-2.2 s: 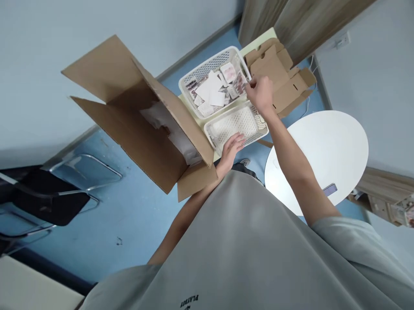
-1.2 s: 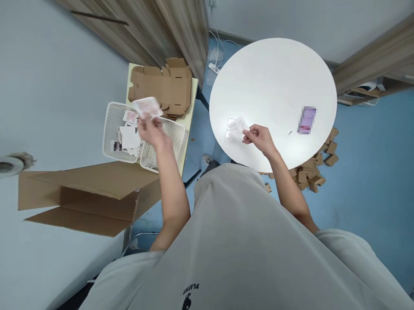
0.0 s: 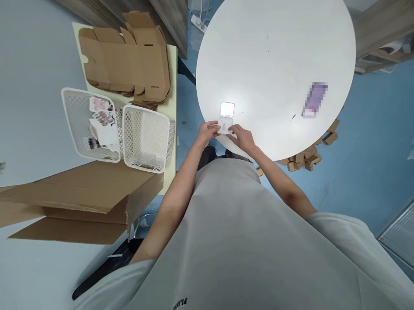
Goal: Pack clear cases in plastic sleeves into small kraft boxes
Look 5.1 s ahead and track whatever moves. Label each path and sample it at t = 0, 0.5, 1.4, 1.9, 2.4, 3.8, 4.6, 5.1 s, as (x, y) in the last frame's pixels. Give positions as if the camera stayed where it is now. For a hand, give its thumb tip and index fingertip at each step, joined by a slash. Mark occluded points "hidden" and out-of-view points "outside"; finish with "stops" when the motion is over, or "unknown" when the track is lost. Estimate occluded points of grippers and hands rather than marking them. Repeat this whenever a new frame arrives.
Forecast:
white card with pale pink print: (224, 126) (183, 115) (83, 106) hidden hidden hidden hidden hidden
small card of pink-brown nails: hidden hidden hidden (190, 121) (226, 125) hidden (223, 82) (223, 82)
clear hinged plastic case: (226, 115) hidden hidden hidden (226, 117) hidden (223, 82) (223, 82)
translucent white plastic sleeve: hidden hidden hidden hidden hidden hidden (96, 201) (119, 173)
left hand: (222, 126)/(219, 123) (183, 126)/(189, 125) (160, 151)/(166, 150) (188, 123)/(187, 119) (217, 126)/(216, 118) (198, 134)/(193, 130) (131, 214)/(116, 208) (126, 222)/(116, 211)
right hand: (229, 134)/(227, 132) (178, 119)/(187, 113) (84, 120)/(94, 119) (187, 120)/(196, 123) (230, 126)/(233, 128) unknown

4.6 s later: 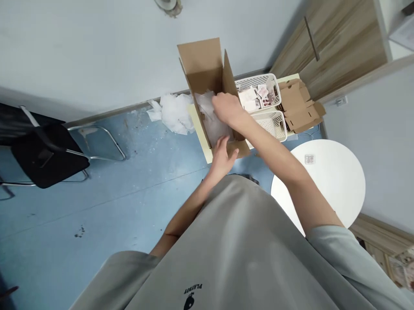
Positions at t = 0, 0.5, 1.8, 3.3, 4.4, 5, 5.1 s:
clear hinged plastic case: (309, 159) (309, 159) (309, 159) (309, 161) hidden (286, 186) (287, 187)
translucent white plastic sleeve: (208, 110) (216, 114) (309, 182) (313, 179) (312, 176) (307, 177) (307, 177)
left hand: (237, 148)/(231, 134) (228, 146)/(222, 133) (300, 186)/(296, 184) (307, 164)/(307, 158) (289, 178)/(287, 178) (288, 175)/(285, 174) (288, 177)/(283, 177)
right hand: (213, 109)/(213, 107) (212, 107)/(215, 107) (345, 187)/(338, 185) (298, 198)/(294, 198) (289, 181)/(286, 178) (290, 183)/(285, 187) (292, 185)/(285, 188)

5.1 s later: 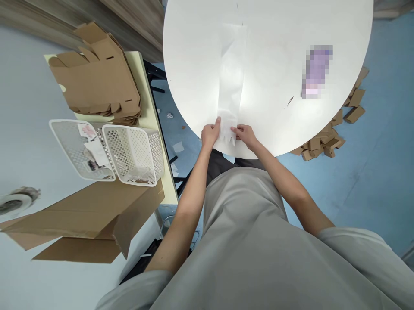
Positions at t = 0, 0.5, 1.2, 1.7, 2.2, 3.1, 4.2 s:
translucent white plastic sleeve: (231, 86) (232, 93) (232, 84) (234, 85) (227, 83) (227, 105) (229, 98)
left hand: (220, 119)/(217, 128) (218, 131)/(219, 134) (218, 121)/(223, 122) (224, 117)/(224, 109) (224, 110)/(223, 110) (227, 115)/(225, 111) (227, 104)/(220, 91)
right hand: (228, 125)/(232, 132) (237, 140)/(227, 129) (233, 121)/(237, 126) (230, 129)/(227, 117) (230, 105)/(233, 99) (231, 114)/(230, 104) (236, 96)/(236, 94)

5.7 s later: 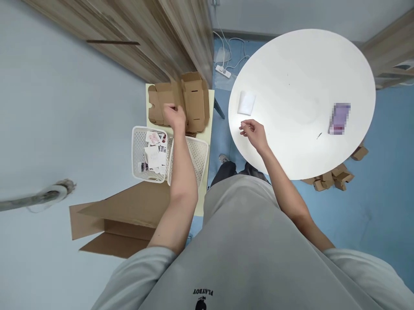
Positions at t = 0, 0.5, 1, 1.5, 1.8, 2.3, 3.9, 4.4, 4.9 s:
translucent white plastic sleeve: (246, 102) (246, 102) (246, 102) (246, 102) (246, 102) (246, 102) (246, 100) (264, 145) (279, 140)
small kraft mailer box: (176, 99) (263, 70) (284, 127) (279, 131) (281, 129) (282, 130) (287, 134) (287, 134) (284, 131)
left hand: (175, 105)/(172, 105) (260, 124)/(266, 116) (268, 151)/(274, 143) unknown
right hand: (240, 122)/(241, 125) (307, 113)/(295, 116) (294, 128)/(298, 123) (280, 150)/(287, 132) (281, 149)/(288, 131) (281, 150)/(288, 134) (300, 151)/(296, 162) (269, 144)/(268, 144) (280, 142)/(280, 141)

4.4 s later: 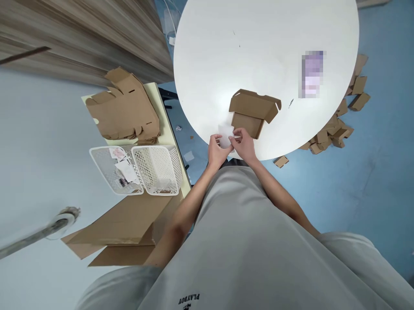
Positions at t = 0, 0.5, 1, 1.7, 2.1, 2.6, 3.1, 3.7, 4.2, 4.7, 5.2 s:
translucent white plastic sleeve: (225, 135) (247, 122) (248, 127) hidden hidden hidden hidden hidden hidden hidden hidden
small kraft mailer box: (251, 114) (250, 110) (251, 115) (249, 137) (253, 121) (251, 123) (249, 124) (365, 119) (391, 95) hidden hidden
left hand: (231, 142)/(221, 136) (246, 129)/(247, 123) (241, 107)/(231, 91) (238, 150)/(238, 135) (237, 127)/(237, 125) (241, 129)/(237, 125) (233, 127)/(231, 123) (358, 113)/(362, 106) (300, 146)/(304, 142) (225, 157)/(226, 152) (172, 209)/(175, 201)
right hand: (228, 134)/(231, 133) (248, 124)/(250, 121) (267, 115)/(271, 105) (260, 151)/(259, 136) (269, 120)/(266, 118) (267, 123)/(267, 125) (265, 125)/(265, 123) (379, 146)/(361, 139) (324, 154)/(316, 152) (247, 131)/(245, 130) (159, 189)/(162, 183)

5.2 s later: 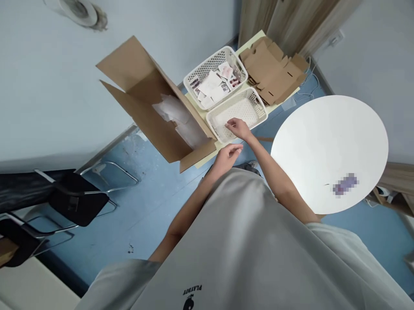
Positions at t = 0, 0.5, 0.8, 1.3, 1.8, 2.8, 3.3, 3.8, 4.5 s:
clear hinged plastic case: hidden (221, 125) (230, 133) (288, 143) (312, 157) (311, 148) (293, 148) (289, 152) hidden
left hand: (241, 149)/(244, 147) (239, 150)/(242, 148) (238, 137)/(234, 130) (284, 147)/(277, 136) (301, 161)/(295, 147) (292, 142)/(293, 138) (277, 146)/(273, 144) (256, 137)/(254, 134) (232, 134)/(236, 131)
right hand: (223, 124)/(226, 125) (217, 124)/(224, 126) (229, 121)/(232, 124) (279, 153)/(278, 143) (309, 165)/(299, 153) (308, 150)/(298, 151) (287, 150)/(289, 153) (281, 118)/(280, 121) (224, 81)/(225, 70)

